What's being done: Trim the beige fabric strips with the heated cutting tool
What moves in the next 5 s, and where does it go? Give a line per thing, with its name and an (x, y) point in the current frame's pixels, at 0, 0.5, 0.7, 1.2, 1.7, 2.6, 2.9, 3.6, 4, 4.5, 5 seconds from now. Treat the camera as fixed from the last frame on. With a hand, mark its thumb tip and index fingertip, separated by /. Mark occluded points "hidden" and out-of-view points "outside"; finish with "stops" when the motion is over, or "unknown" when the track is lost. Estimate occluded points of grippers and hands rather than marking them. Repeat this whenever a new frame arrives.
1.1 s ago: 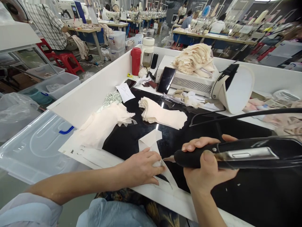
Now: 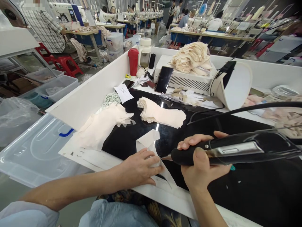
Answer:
black heated cutting tool: (230, 149) (232, 151) (230, 150) (262, 165) (277, 176) (265, 171) (264, 171) (265, 172) (261, 165) (252, 157) (244, 148)
beige fabric piece: (153, 149) (153, 149) (153, 149) (156, 152) (161, 150) (152, 151) (153, 148) (152, 147) stops
left hand: (156, 188)/(164, 168) (157, 187)/(164, 168) (157, 188)/(164, 168) (147, 147)/(156, 149) (152, 153)/(154, 148) (170, 175)/(169, 177) (167, 168)/(170, 168) (167, 169)/(170, 166) (165, 170)/(169, 167) (164, 172)/(170, 166) (163, 173)/(169, 167)
right hand: (193, 143)/(215, 134) (191, 144)/(213, 135) (192, 143)/(214, 134) (217, 155)/(245, 143) (224, 164)/(251, 152) (215, 161)/(240, 149) (216, 161)/(240, 148) (216, 162)/(238, 149) (220, 155)/(243, 145) (210, 149)/(232, 140) (205, 141)/(225, 134)

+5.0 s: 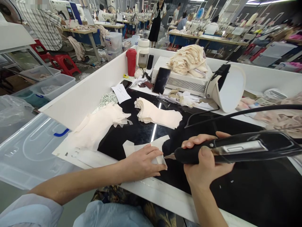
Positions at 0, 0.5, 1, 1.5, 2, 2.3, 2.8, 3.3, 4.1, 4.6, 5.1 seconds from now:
black heated cutting tool: (235, 149) (241, 168) (246, 170) (241, 161) (240, 156) (235, 152) (247, 167) (250, 170) (250, 171) (250, 171) (247, 165)
beige fabric piece: (149, 146) (153, 158) (155, 159) (157, 160) (157, 161) (157, 161) (151, 181) (149, 178) stops
left hand: (159, 173)/(165, 167) (163, 187)/(165, 174) (160, 175)/(162, 168) (159, 176)/(162, 168) (158, 177)/(162, 168) (159, 175)/(163, 167) (162, 165)/(165, 162) (157, 157)/(162, 158) (154, 159)/(162, 161) (152, 170)/(161, 165) (153, 171)/(161, 166)
right hand: (199, 142)/(218, 135) (201, 158)/(224, 149) (203, 160)/(222, 149) (203, 152)/(222, 143) (200, 146)/(219, 139) (196, 143)/(214, 138) (202, 158)/(223, 148) (201, 159)/(220, 149) (202, 160)/(221, 149) (201, 159)/(221, 150) (203, 153)/(223, 146)

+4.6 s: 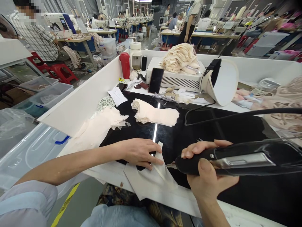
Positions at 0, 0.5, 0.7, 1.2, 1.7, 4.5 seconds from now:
black heated cutting tool: (238, 160) (236, 154) (232, 151) (227, 145) (225, 141) (279, 138)
beige fabric piece: (151, 178) (151, 178) (151, 178) (151, 178) (150, 178) (139, 155)
left hand: (153, 170)/(162, 164) (154, 171)/(162, 165) (154, 170)/(163, 165) (155, 171)/(162, 165) (155, 171)/(163, 165) (143, 133)/(146, 141)
right hand: (196, 153)/(215, 143) (196, 147)/(215, 139) (193, 145)/(211, 137) (191, 140)/(208, 133) (188, 136)/(207, 130) (143, 131)/(146, 137)

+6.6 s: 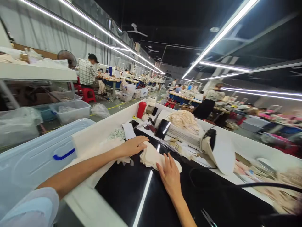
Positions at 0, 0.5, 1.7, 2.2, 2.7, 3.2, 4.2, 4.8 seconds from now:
black heated cutting tool: outside outside outside outside outside outside outside (262, 215)
beige fabric piece: hidden (107, 157) (137, 194) (139, 206) (139, 216) (163, 187) (138, 203) (139, 207)
left hand: (145, 146)/(148, 141) (115, 145)/(114, 147) (145, 179)/(138, 180) (156, 189)/(143, 196) (155, 196)/(146, 203) (145, 179)/(142, 182) (156, 226)/outside (162, 208)/(161, 202)
right hand: (157, 164)/(163, 154) (158, 168)/(163, 157) (147, 189)/(143, 199) (152, 205)/(146, 213) outside (174, 193)/(174, 195) unknown

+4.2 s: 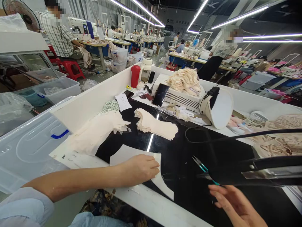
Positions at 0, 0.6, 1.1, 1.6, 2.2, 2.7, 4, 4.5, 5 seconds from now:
black heated cutting tool: (264, 173) (274, 161) (257, 151) (251, 148) (244, 148) (243, 147) (233, 145) (228, 145) (223, 143)
left hand: (154, 172)/(153, 177) (159, 160)/(158, 157) (157, 159)/(157, 158) (157, 158)/(157, 158) (157, 160)/(159, 158) (159, 164)/(159, 165) (159, 169)/(158, 169) stops

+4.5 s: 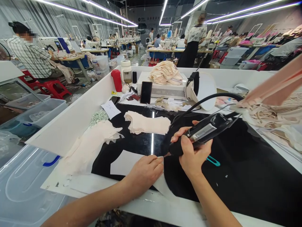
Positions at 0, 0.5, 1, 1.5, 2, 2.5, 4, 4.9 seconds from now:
black heated cutting tool: (202, 133) (200, 131) (196, 131) (204, 130) (222, 142) (229, 149) (230, 156) (227, 150)
beige fabric piece: (136, 166) (135, 166) (135, 166) (130, 163) (131, 157) (133, 158) (133, 158) (136, 158)
left hand: (160, 168)/(162, 168) (159, 168)/(162, 166) (160, 168)/(164, 164) (154, 159)/(156, 156) (155, 166)/(158, 161) (168, 185)/(168, 174) (164, 181)/(167, 174) (161, 180)/(162, 173)
right hand: (179, 134)/(194, 123) (178, 133)/(193, 122) (176, 133)/(190, 123) (181, 132)/(193, 130) (194, 142)/(210, 132) (197, 148)/(210, 136) (197, 154)/(209, 142) (196, 148)/(208, 137)

